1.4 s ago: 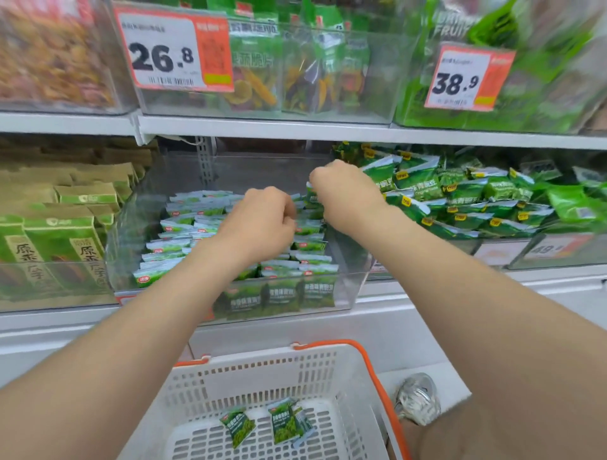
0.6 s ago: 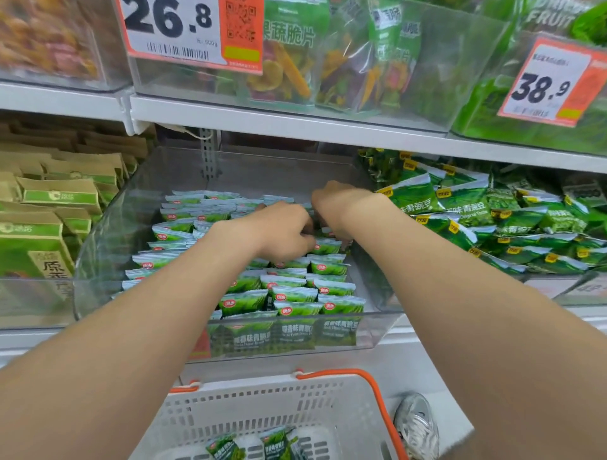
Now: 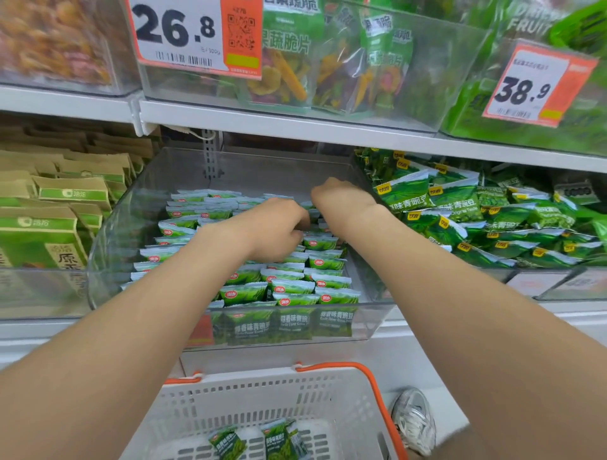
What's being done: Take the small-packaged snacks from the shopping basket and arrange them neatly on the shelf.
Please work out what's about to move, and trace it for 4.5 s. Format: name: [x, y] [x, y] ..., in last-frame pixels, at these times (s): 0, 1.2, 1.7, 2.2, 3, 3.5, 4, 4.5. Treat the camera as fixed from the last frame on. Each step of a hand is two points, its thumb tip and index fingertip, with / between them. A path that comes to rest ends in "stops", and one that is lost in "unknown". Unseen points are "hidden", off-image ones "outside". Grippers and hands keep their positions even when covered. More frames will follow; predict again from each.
small green pea snack packet: [227, 444] [241, 454] outside [317, 440] [353, 302] hidden hidden hidden
left hand: [296, 230]/[296, 235] outside/[231, 457] outside outside/[307, 411] [330, 324]/[309, 284] [307, 239]/[313, 241] [310, 236]/[302, 247] [311, 242]/[308, 249]
right hand: [342, 215]/[325, 199] [330, 449]/[320, 454] [312, 438]/[301, 442] [316, 448]/[327, 430] [362, 307]/[383, 295] [361, 231]/[349, 227] [343, 210]/[333, 205] [340, 228]/[328, 229]

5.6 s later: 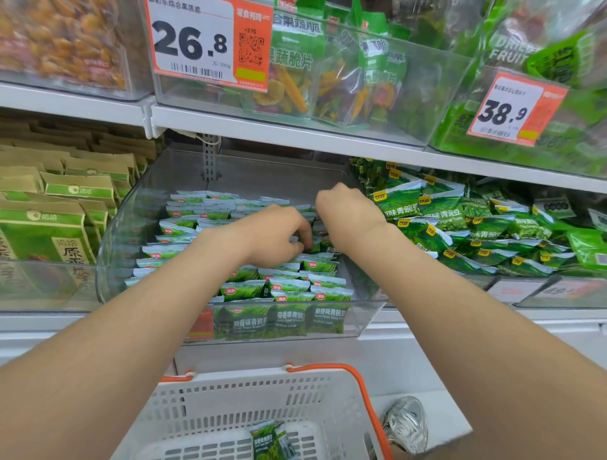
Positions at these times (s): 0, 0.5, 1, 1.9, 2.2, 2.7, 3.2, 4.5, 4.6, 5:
small green pea snack packet: [266, 442] [266, 442] [266, 442] outside outside [289, 446] [352, 358] hidden hidden hidden
left hand: [300, 242]/[311, 246] [293, 362]/[296, 366] [256, 449]/[262, 449] outside outside/[287, 457] [294, 413]/[292, 408] [321, 300]/[330, 301] [306, 251]/[307, 256] [310, 250]/[309, 255] [311, 236]/[318, 236]
right hand: [341, 226]/[328, 208] [336, 404]/[351, 406] [332, 437]/[320, 435] [328, 443]/[326, 450] [317, 448]/[319, 446] [292, 458]/[308, 439] [352, 376]/[352, 350] [342, 238]/[325, 237] [343, 237]/[325, 229] [357, 235]/[355, 230]

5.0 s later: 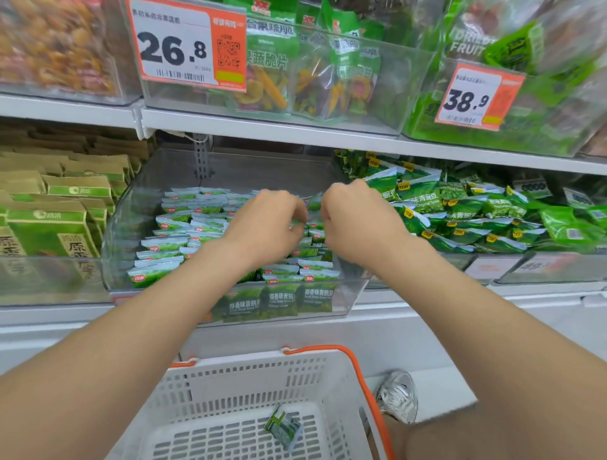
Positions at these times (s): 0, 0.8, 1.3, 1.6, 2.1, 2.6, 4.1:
small green pea snack packet: [283, 427] [283, 427] [278, 438] [275, 445] [307, 388] [314, 354] hidden
left hand: [298, 224]/[305, 224] [272, 426]/[270, 433] [274, 445]/[290, 416] [273, 451]/[277, 423] [308, 383]/[325, 387] [314, 368]/[316, 343] [298, 253]/[296, 238]
right hand: [339, 221]/[337, 216] [343, 420]/[336, 421] [337, 411]/[334, 413] [334, 416]/[328, 418] [313, 389]/[314, 374] [313, 367]/[328, 352] [330, 233]/[316, 224]

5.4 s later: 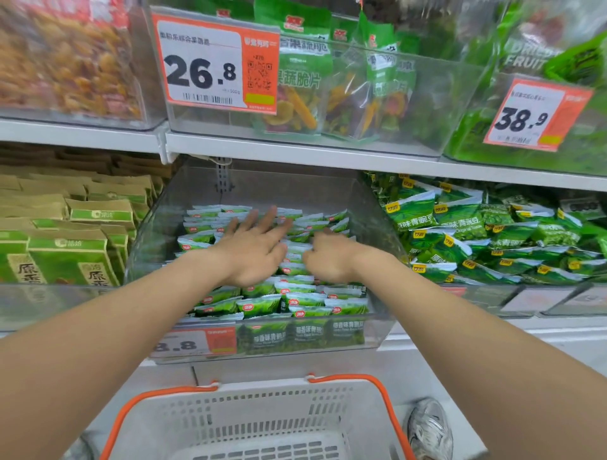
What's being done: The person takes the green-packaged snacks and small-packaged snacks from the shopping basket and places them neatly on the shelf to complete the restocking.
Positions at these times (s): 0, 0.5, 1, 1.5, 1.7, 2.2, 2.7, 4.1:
clear plastic bin of snack packets: [266, 267] [266, 267] [266, 267] [266, 267] [266, 267] [266, 267] [266, 267] [275, 243]
left hand: [287, 241]/[288, 216] [272, 252]/[269, 223] [247, 253]/[217, 227] [273, 300]/[248, 250] [274, 303]/[250, 244] [273, 308]/[255, 259] [321, 303]/[317, 291] [216, 282]/[225, 278]
right hand: [308, 251]/[320, 247] [297, 228]/[310, 222] [275, 244]/[289, 221] [280, 309]/[282, 247] [283, 309]/[282, 245] [312, 307]/[312, 276] [358, 303]/[345, 288] [299, 294]/[301, 287]

